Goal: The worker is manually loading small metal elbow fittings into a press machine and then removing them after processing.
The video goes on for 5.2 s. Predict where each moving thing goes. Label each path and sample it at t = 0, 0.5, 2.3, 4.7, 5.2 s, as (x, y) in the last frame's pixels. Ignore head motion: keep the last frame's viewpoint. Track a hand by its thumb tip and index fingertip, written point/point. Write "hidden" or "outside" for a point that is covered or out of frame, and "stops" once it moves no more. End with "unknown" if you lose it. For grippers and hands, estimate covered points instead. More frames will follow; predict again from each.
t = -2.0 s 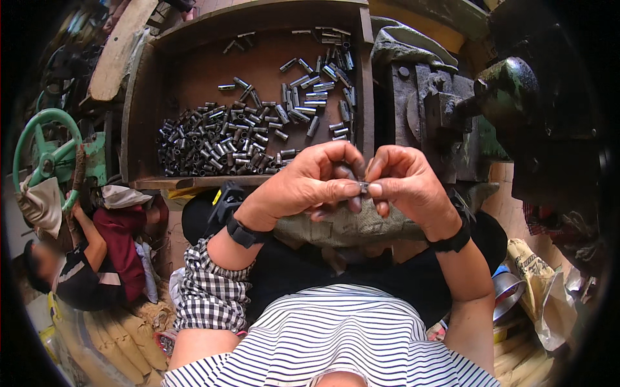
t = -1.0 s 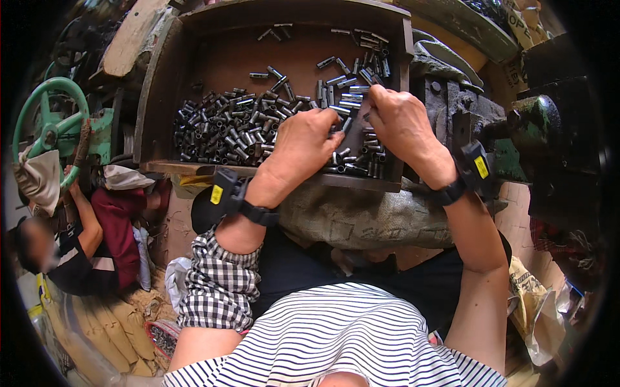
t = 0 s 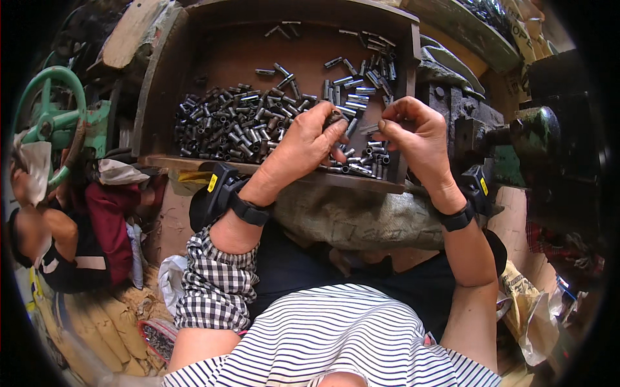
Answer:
dark metal tube fitting: (334, 117) (366, 128) hidden hidden hidden
shiny metal tube fitting: (369, 129) (392, 139) (397, 153) (463, 139) (451, 135)
left hand: (348, 123)/(344, 127) (374, 138)/(377, 131) (384, 144)/(382, 140) (461, 136)/(459, 131) (446, 132)/(441, 123)
right hand: (386, 121)/(384, 116) (406, 139)/(406, 135) (562, 318)/(569, 306) unknown

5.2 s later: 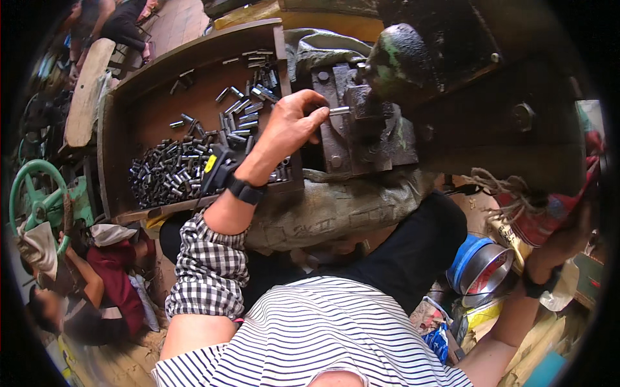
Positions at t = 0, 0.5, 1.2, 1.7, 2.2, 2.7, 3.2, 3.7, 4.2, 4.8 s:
dark metal tube fitting: hidden hidden hidden (281, 158) (278, 147) (279, 144) (279, 142) (276, 147) (276, 153) (265, 146)
left hand: (330, 111)/(326, 104) (239, 164)/(236, 153) (248, 162)/(242, 154) (258, 143)/(253, 134) (260, 141)/(269, 136) (263, 142)/(269, 138) (261, 139)/(269, 138) (263, 140)/(270, 143) (277, 164)/(285, 133) (241, 162)/(234, 153)
right hand: (570, 208)/(582, 195) (326, 212)/(307, 196) (273, 146)/(270, 139) (283, 155)/(287, 143) (289, 143)/(285, 140) (293, 136)/(290, 134) (293, 135)/(292, 133) (288, 142)/(290, 138) (282, 145)/(284, 138) (280, 147)/(278, 141)

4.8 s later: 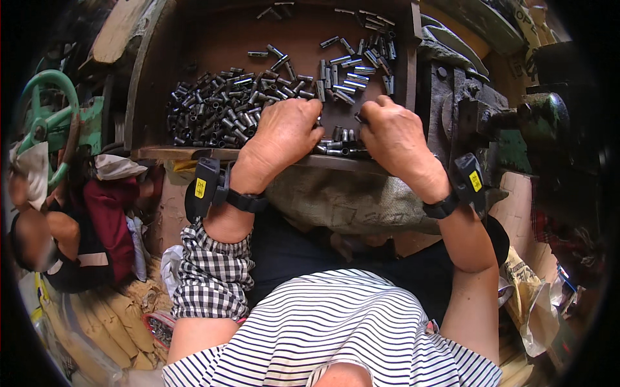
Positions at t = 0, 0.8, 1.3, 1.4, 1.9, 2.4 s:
dark metal tube fitting: (375, 121) (359, 105) (361, 107) (362, 107) (365, 110) (371, 128)
shiny metal tube fitting: (360, 119) (384, 125) (390, 120) (390, 120) (389, 121) (396, 126)
left hand: (319, 127)/(312, 114) (364, 112)/(370, 113) (368, 114)/(373, 111) (372, 116)/(376, 111) (377, 120)/(378, 114) (385, 131)/(388, 120)
right hand: (372, 127)/(373, 119) (394, 129)/(392, 121) (411, 115)/(406, 113) (410, 115)/(406, 116) (412, 116)/(405, 120) (416, 118)/(414, 122)

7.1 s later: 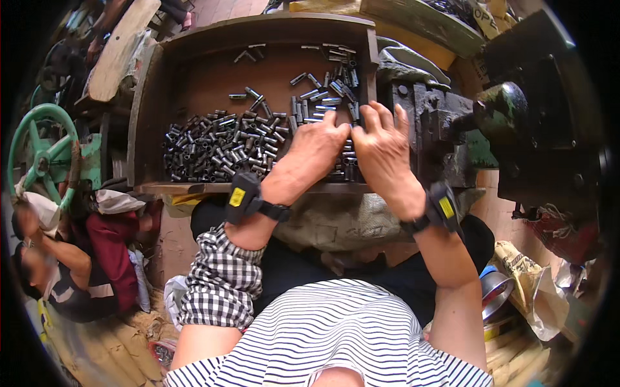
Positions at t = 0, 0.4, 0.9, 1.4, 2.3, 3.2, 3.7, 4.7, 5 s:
dark metal tube fitting: hidden hidden (353, 158) (360, 150) (365, 154) hidden hidden (326, 126) (327, 124)
left hand: (332, 139)/(336, 131) (330, 144)/(323, 137) (341, 146)/(345, 146) (347, 138)/(354, 139) (356, 149)/(360, 150) (319, 149)/(320, 138) (321, 152)/(314, 144) (339, 134)/(342, 129) (342, 134)/(344, 128)
right hand: (363, 143)/(364, 137) (349, 136)/(349, 131) (362, 164)/(362, 154) (373, 157)/(368, 151) (379, 153)/(378, 149) (347, 129)/(345, 126) (355, 143)/(357, 134) (367, 135)/(360, 137) (369, 133)/(364, 135)

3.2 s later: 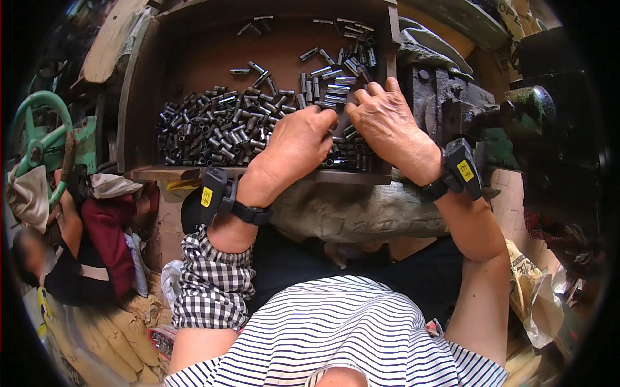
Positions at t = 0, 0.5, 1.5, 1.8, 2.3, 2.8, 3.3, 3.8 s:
dark metal tube fitting: hidden hidden (342, 108) (342, 107) (344, 108) (346, 117) (346, 122) hidden
shiny metal tube fitting: hidden (364, 126) (371, 127) (375, 125) (376, 126) (378, 130) (368, 136) (372, 134)
left hand: (330, 135)/(332, 122) (332, 139)/(325, 129) (357, 119)/(360, 114) (360, 119)/(362, 113) (361, 120)/(365, 113) (367, 130)/(370, 126) (368, 137)/(363, 134) (366, 132)/(366, 129)
right hand: (363, 115)/(361, 111) (373, 132)/(377, 122) (388, 123)/(380, 124) (392, 121)/(384, 123) (394, 120)/(389, 121) (393, 123)/(396, 125) (384, 131)/(384, 131) (524, 304)/(542, 276)

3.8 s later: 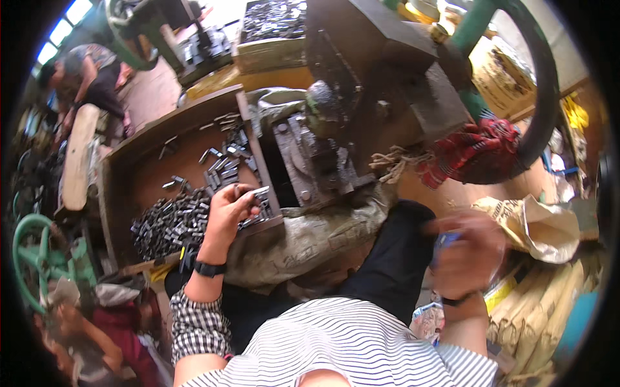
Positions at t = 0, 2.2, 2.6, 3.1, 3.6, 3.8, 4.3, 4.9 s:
shiny metal tube fitting: (260, 192) (307, 151) (312, 150) (303, 157) hidden hidden hidden hidden
green press handwheel with red cloth: (494, 87) hidden hidden (520, 129) hidden hidden hidden hidden
left hand: (253, 192)/(256, 190) (301, 154)/(306, 149) (308, 150)/(310, 148) (292, 155)/(287, 147) (254, 196)/(248, 191) (261, 196)/(255, 190) (256, 203)/(249, 200) (253, 184)/(260, 183)

